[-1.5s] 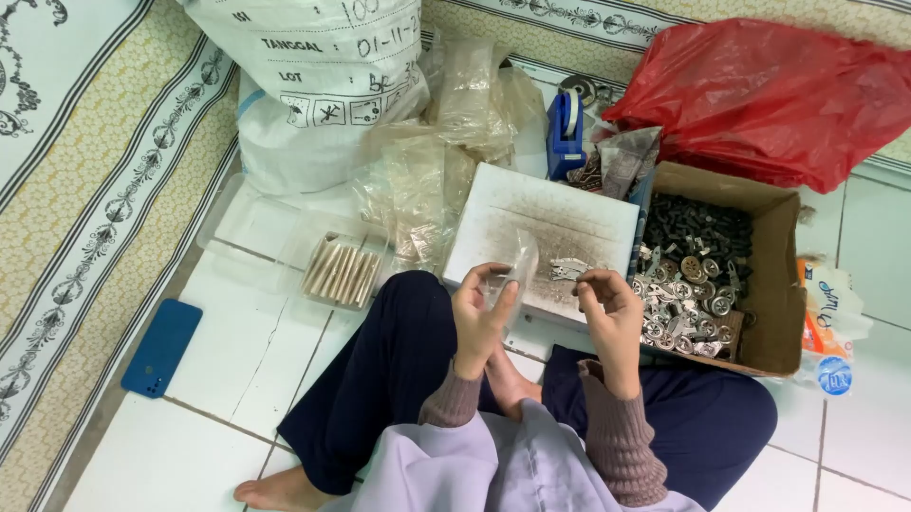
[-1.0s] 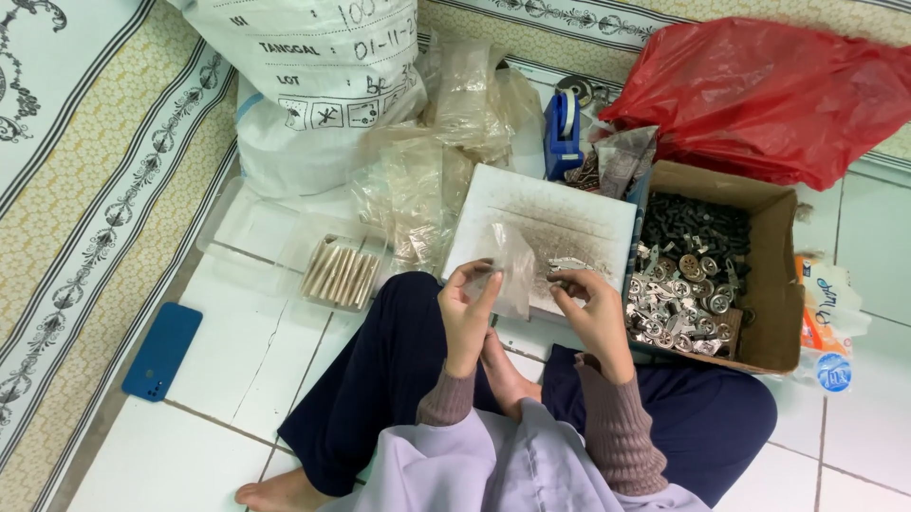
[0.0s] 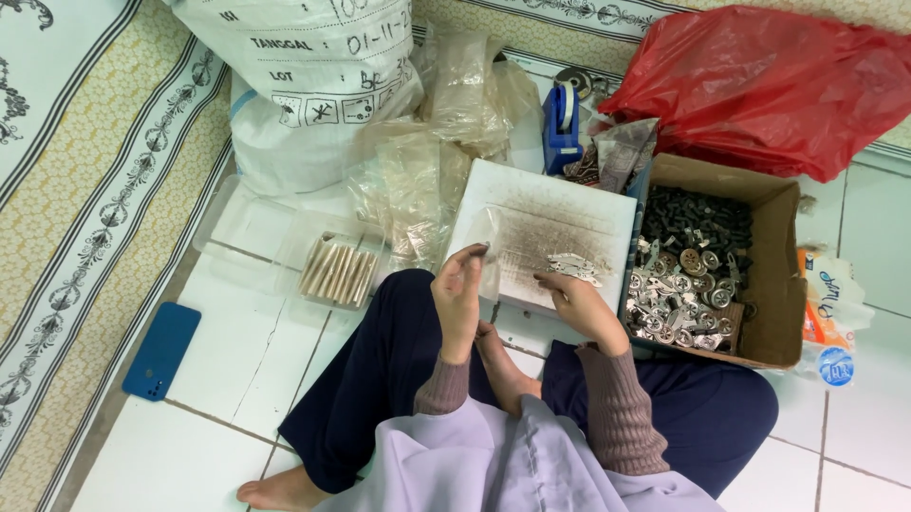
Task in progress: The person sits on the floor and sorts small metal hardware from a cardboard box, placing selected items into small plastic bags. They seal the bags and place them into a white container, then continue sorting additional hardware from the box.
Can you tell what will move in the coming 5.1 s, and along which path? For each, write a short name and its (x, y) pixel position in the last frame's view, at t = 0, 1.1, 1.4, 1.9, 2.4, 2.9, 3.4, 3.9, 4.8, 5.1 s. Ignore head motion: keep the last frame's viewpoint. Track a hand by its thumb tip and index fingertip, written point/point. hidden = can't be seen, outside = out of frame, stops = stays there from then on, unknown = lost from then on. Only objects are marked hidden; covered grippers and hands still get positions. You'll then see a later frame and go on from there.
small clear plastic bag: (488, 256) (474, 173) (483, 173) (511, 225) (515, 222) (510, 229) (514, 230) (515, 234) (507, 239) (515, 237)
left hand: (482, 254)/(487, 249) (474, 178)/(452, 148) (489, 191)/(491, 150) (536, 246)/(547, 237) (507, 224)/(509, 192) (537, 243)/(535, 209) (552, 252)/(553, 217) (547, 246)/(558, 206) (550, 238)/(551, 199) (557, 253)/(551, 212)
right hand: (552, 290)/(536, 275) (560, 316)/(548, 296) (577, 282)/(574, 268) (571, 278)/(577, 256) (582, 252)/(588, 245) (577, 251)/(581, 246) (578, 250)/(588, 236) (570, 236)/(569, 225) (558, 264)/(557, 252) (586, 242)/(592, 229)

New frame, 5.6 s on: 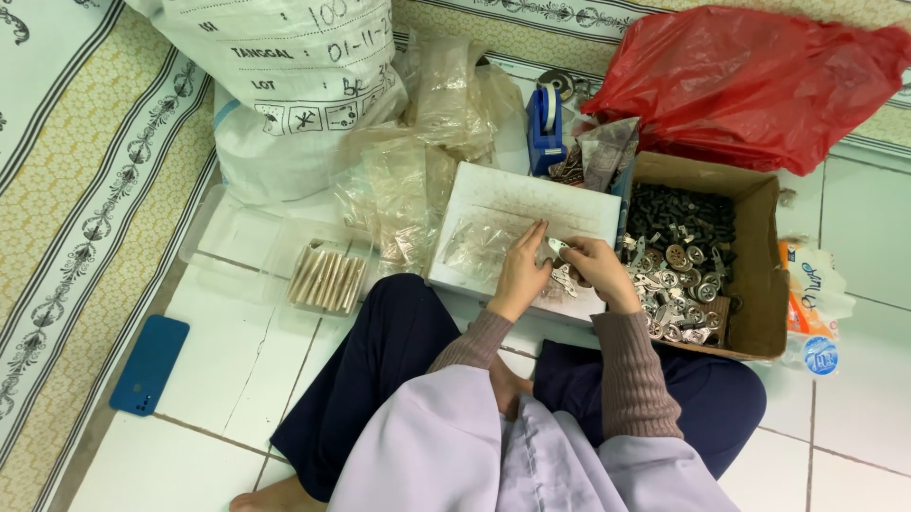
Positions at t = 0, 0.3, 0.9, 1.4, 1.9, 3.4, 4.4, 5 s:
small clear plastic bag: (490, 245) (490, 243) (492, 239) (458, 180) (502, 248) (474, 189) (518, 233) (514, 224)
bunch of flat silver metal pieces: (559, 262) (563, 261) (564, 254) (564, 258) (575, 245) (554, 271) stops
left hand: (550, 263)/(547, 222) (550, 265)/(548, 224) (537, 255)/(533, 211) (481, 205)/(470, 151) (564, 262)/(565, 224) (489, 207)/(475, 158) (537, 242)/(538, 200) (525, 236)/(524, 190)
right hand: (565, 252)/(561, 244) (563, 234)/(567, 238) (577, 243)/(575, 222) (581, 243)/(577, 228) (583, 246)/(578, 235) (568, 237)/(568, 226) (597, 231)/(589, 222) (583, 222)/(576, 213)

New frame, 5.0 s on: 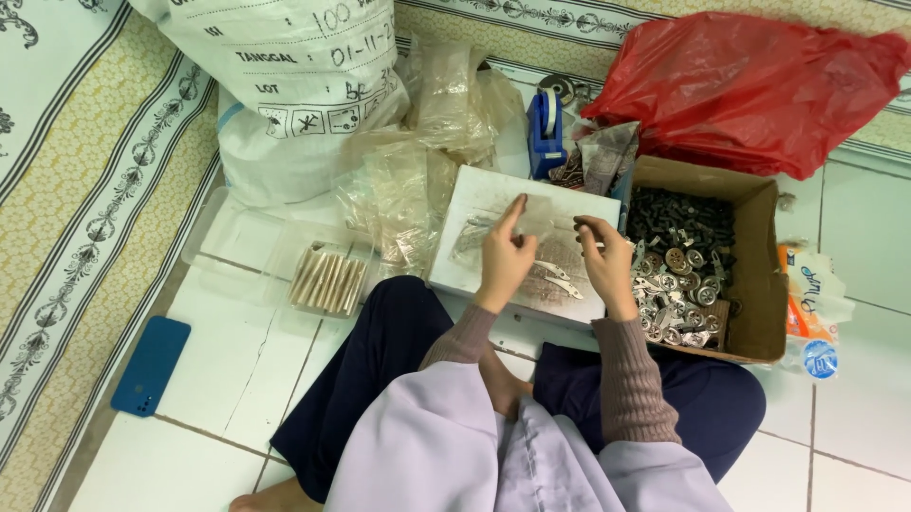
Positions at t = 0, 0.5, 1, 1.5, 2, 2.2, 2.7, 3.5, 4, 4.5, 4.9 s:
small clear plastic bag: (515, 228) (491, 206) (523, 226) (514, 230) (484, 194) (502, 200) (535, 226) (555, 231) (586, 180) (619, 194) (611, 208)
bunch of flat silver metal pieces: (554, 277) (542, 272) (478, 234) (476, 233) hidden hidden hidden (553, 262) (542, 251) (563, 252) (561, 250)
left hand: (526, 239)/(525, 193) (496, 215)/(489, 164) (524, 235)/(525, 187) (530, 239)/(529, 189) (484, 213)/(475, 156) (497, 219)/(494, 162) (522, 236)/(527, 182) (534, 241)/(550, 186) (485, 193)/(478, 159) (562, 284)/(554, 256) (569, 273)/(554, 248)
right hand: (584, 225)/(577, 216) (557, 283)/(545, 268) (570, 251)/(564, 240) (555, 217)/(550, 197) (549, 273)/(553, 259) (544, 276)/(550, 266) (548, 269)/(557, 264) (581, 224)/(582, 187) (575, 219)/(545, 227) (614, 220)/(609, 192) (602, 232)/(586, 210)

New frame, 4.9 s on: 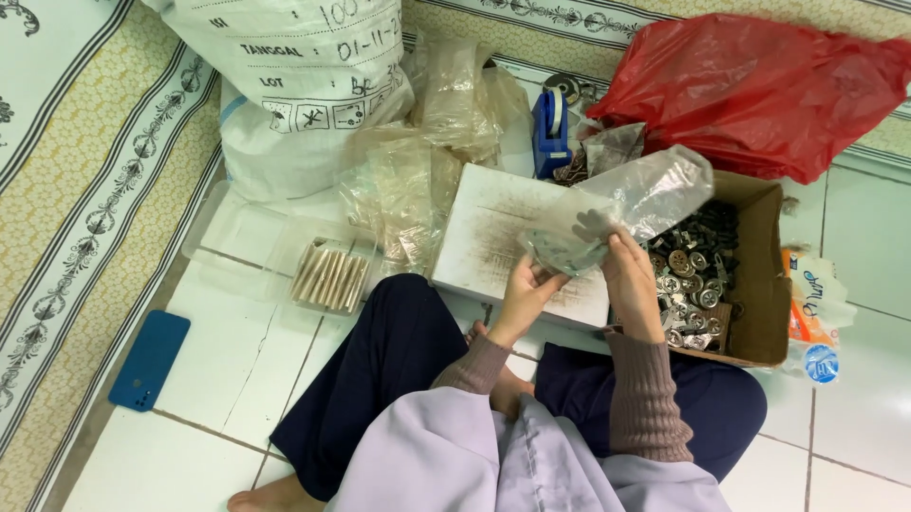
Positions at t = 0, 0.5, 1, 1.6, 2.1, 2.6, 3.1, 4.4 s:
small clear plastic bag: (618, 209) (590, 234) (596, 238) (586, 225) (567, 224) (554, 264) stops
bunch of flat silver metal pieces: (567, 250) (549, 239) (558, 241) (565, 251) (558, 241) (548, 274) stops
left hand: (574, 274)/(559, 248) (548, 266)/(535, 240) (569, 276)/(549, 246) (544, 267)/(546, 240) (542, 244)/(545, 237) (546, 244)/(551, 237) (533, 238)/(538, 227) (520, 246)/(536, 260)
right hand: (609, 233)/(593, 211) (584, 250)/(572, 263) (600, 243)/(597, 233) (599, 255)/(581, 247) (578, 247)/(570, 236) (580, 251)/(571, 248) (588, 246)/(583, 244) (599, 250)/(595, 253)

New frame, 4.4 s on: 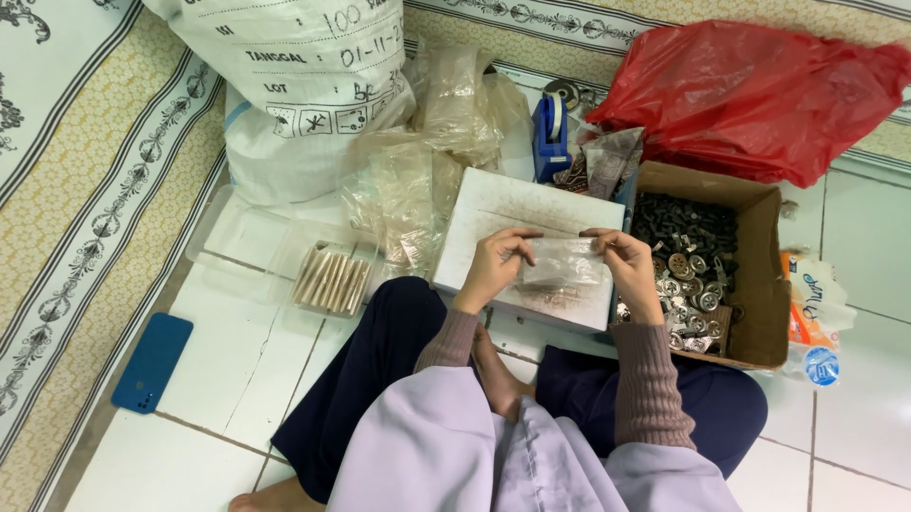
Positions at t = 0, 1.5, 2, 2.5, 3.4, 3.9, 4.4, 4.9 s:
bunch of flat silver metal pieces: (552, 273) (554, 273) (552, 276) (553, 272) (556, 273) (577, 269) (566, 278) (566, 273)
left hand: (521, 249)/(536, 263) (552, 249)/(544, 229) (544, 248)/(542, 231) (534, 250)/(542, 241) (551, 247)/(572, 237) (577, 270)/(582, 235) (553, 266)/(562, 247) (550, 256)/(550, 239)
right hand: (599, 253)/(595, 256) (595, 253)/(579, 254) (596, 252)/(597, 227) (586, 257)/(582, 251) (627, 248)/(610, 257) (627, 247)/(608, 262) (627, 254)/(610, 270) (616, 283)/(598, 280)

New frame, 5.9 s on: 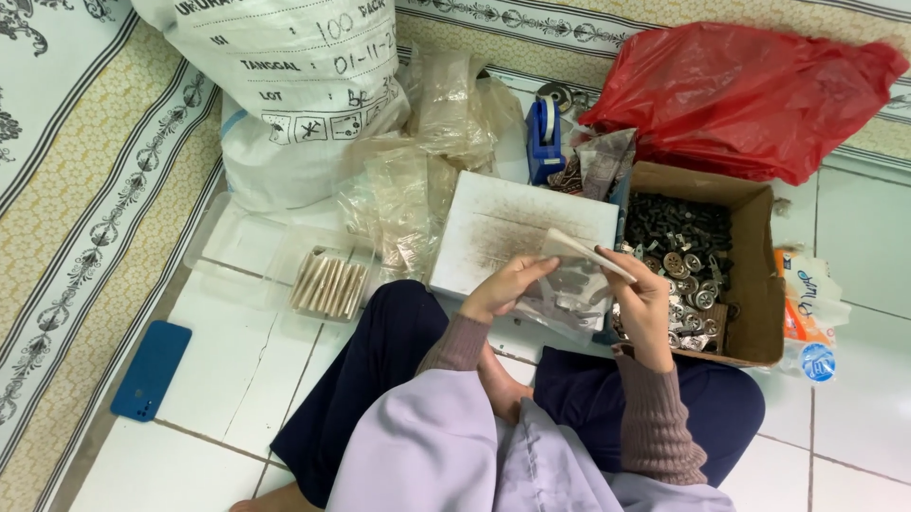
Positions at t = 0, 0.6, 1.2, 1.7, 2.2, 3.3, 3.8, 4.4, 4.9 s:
small clear plastic bag: (572, 284) (568, 287) (565, 283) (557, 292) (561, 279) (519, 247) (535, 242) (530, 255) (529, 251)
bunch of flat silver metal pieces: (569, 296) (563, 297) (561, 295) (553, 305) (554, 291) (501, 258) hidden hidden hidden
left hand: (558, 261)/(581, 269) (558, 251)/(560, 279) (556, 260)/(570, 255) (531, 253)/(546, 256) (547, 254)/(563, 247) (498, 252)/(485, 228) (514, 268)/(504, 237) (511, 260)/(499, 235) (510, 261)/(499, 233)
right hand: (607, 267)/(600, 249) (604, 271)/(580, 267) (585, 265)/(582, 253) (597, 278)/(573, 277) (618, 286)/(602, 235) (533, 257)/(536, 240) (486, 260)/(489, 230) (542, 230)/(542, 205) (541, 223)/(544, 199)

